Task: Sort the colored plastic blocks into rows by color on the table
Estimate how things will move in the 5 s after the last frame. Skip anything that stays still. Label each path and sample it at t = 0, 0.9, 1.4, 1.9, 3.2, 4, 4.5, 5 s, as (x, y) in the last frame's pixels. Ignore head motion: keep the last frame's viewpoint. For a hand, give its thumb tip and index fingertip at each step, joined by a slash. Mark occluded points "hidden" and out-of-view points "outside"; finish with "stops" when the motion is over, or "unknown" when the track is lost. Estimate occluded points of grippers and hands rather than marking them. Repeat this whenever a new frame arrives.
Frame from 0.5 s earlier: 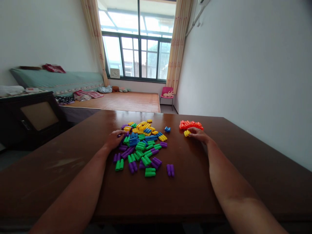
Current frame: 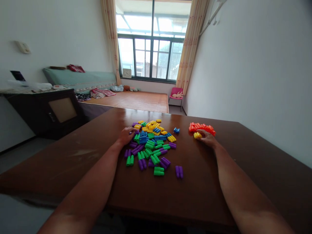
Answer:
yellow plastic block: (172, 138) (172, 138) (172, 138) (172, 138) (173, 138) (165, 135) (164, 135) hidden
left hand: (135, 131)/(137, 131) (135, 132)/(138, 132) (135, 133)/(138, 133) (135, 132)/(138, 132) (134, 132)/(137, 132) (161, 143)/(162, 138) (160, 142)/(161, 138) (152, 137)/(154, 137)
right hand: (197, 138)/(195, 131) (195, 137)/(194, 133) (196, 139)/(194, 133) (196, 137)/(195, 132) (174, 143)/(172, 136) (164, 140)/(162, 134) (163, 138)/(161, 134) unknown

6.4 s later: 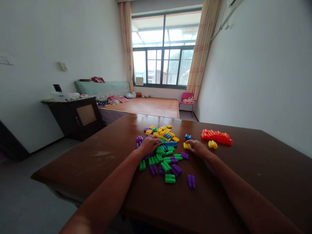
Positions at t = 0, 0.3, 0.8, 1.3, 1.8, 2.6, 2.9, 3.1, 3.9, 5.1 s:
yellow plastic block: (187, 146) (187, 145) (187, 145) (223, 146) (218, 146) stops
yellow plastic block: hidden hidden hidden hidden hidden (164, 131) (198, 126) (224, 135) (223, 145) (222, 147)
left hand: (161, 144)/(163, 143) (160, 144)/(163, 144) (160, 144)/(163, 144) (160, 143)/(162, 143) (155, 137)/(157, 137) (151, 136)/(151, 138) stops
right hand: (188, 149)/(185, 144) (189, 148)/(185, 144) (189, 147)/(186, 143) (225, 150)/(224, 145) (227, 144)/(224, 140) (163, 133)/(166, 135) (200, 126)/(202, 127) (225, 132)/(228, 135) (225, 143)/(225, 145) (173, 134)/(173, 133)

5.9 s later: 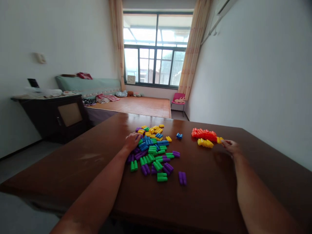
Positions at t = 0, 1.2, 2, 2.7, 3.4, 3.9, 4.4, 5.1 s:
yellow plastic block: (219, 140) (214, 146) stops
yellow plastic block: hidden (160, 131) (195, 124) (221, 146) stops
yellow plastic block: hidden hidden hidden hidden (159, 130) (152, 131) (167, 123) (217, 142)
left hand: (140, 136)/(141, 137) (143, 137)/(144, 138) (143, 136)/(144, 137) (143, 136)/(144, 136) (142, 134)/(142, 137) (145, 133)/(146, 132) (146, 136)/(147, 133) (147, 137)/(148, 134)
right hand: (220, 140)/(222, 142) (159, 133)/(157, 131) (196, 127)/(195, 123) (218, 147)/(217, 142) (161, 133)/(161, 130) (150, 136)/(152, 126) (169, 123)/(170, 120) (218, 138)/(217, 138)

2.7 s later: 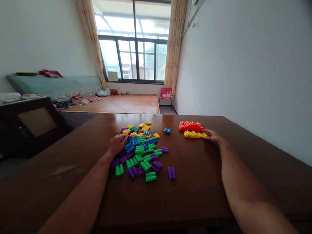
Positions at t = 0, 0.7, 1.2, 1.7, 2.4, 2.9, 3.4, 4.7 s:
yellow plastic block: hidden (146, 128) (138, 130) (152, 120) (201, 132) stops
yellow plastic block: hidden hidden hidden (132, 136) (134, 136) (135, 135) (149, 140) hidden
left hand: (128, 137)/(130, 137) (127, 135)/(128, 138) (129, 134)/(131, 132) (131, 137)/(132, 133) (132, 137)/(133, 134) (134, 137)/(135, 133) (147, 143)/(145, 141) (118, 134)/(118, 133)
right hand: (203, 136)/(202, 132) (148, 130)/(148, 128) (136, 136)/(137, 125) (154, 120)/(155, 117) (202, 128)/(202, 128) (203, 126)/(202, 127) (153, 142)/(150, 136) (202, 120)/(201, 120)

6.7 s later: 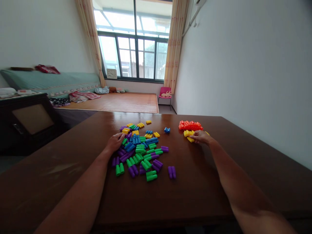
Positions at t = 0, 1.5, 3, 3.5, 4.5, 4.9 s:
yellow plastic block: (149, 136) (147, 131) (196, 141) (193, 140) stops
yellow plastic block: (156, 135) (156, 135) (156, 135) (157, 135) (196, 139) (195, 138)
right hand: (188, 138)/(193, 138) (147, 131)/(147, 128) (192, 137)/(195, 138) (159, 137)/(153, 134) (197, 141)/(198, 138) (197, 142)/(197, 140)

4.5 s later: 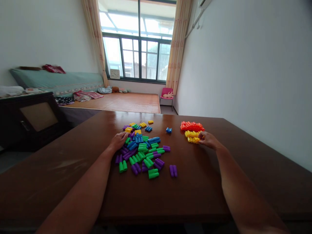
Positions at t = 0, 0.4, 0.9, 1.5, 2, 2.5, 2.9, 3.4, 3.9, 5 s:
yellow plastic block: (138, 131) (138, 131) (138, 131) (141, 131) (197, 128) (203, 141) stops
yellow plastic block: (143, 124) (143, 124) (143, 124) (143, 124) (143, 124) (143, 124) (143, 124) (142, 126) (148, 124) (209, 141)
yellow plastic block: (129, 130) (129, 130) (129, 130) (129, 130) (129, 130) (129, 130) (129, 130) (129, 130) (127, 133) (175, 132)
left hand: (128, 133)/(131, 135) (128, 134)/(130, 135) (129, 135)/(131, 135) (128, 136)/(131, 135) (127, 135)/(131, 135) (127, 136)/(130, 135) (128, 135)/(131, 135) (123, 134)/(126, 132) (128, 135)/(130, 132) (175, 135)/(177, 130)
right hand: (199, 142)/(200, 139) (198, 143)/(199, 141) (165, 141)/(164, 141) (141, 132)/(142, 129) (200, 128)/(203, 129) (205, 140)/(208, 143) (172, 136)/(172, 136) (144, 126)/(141, 123) (148, 124)/(151, 124) (211, 137)/(213, 141)

